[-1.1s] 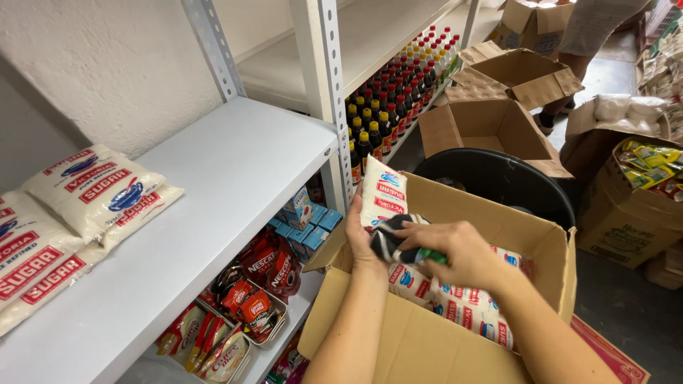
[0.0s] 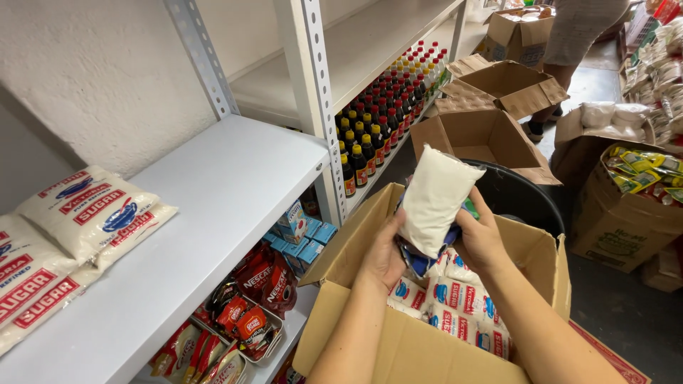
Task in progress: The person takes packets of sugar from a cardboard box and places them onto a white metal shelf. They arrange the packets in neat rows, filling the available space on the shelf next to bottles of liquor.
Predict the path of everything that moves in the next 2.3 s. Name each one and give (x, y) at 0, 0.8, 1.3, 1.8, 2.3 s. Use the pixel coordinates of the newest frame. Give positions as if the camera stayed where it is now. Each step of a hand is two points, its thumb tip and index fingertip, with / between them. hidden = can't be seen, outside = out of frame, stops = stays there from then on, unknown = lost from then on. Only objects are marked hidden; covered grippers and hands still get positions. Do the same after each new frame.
white sugar packet: (438, 201) (431, 211) (412, 222) (410, 209) (389, 222)
blue and black patterned cloth: (429, 250) (485, 192) (477, 188) (410, 220) (444, 255)
left hand: (398, 210)/(417, 204) (391, 209)/(404, 209) (398, 208)/(407, 203) (382, 203)/(411, 201) (347, 203)/(377, 196)
right hand: (450, 209)/(453, 178) (499, 192)/(507, 164) (483, 192)/(484, 160) (419, 242)/(408, 210) (452, 280)/(439, 243)

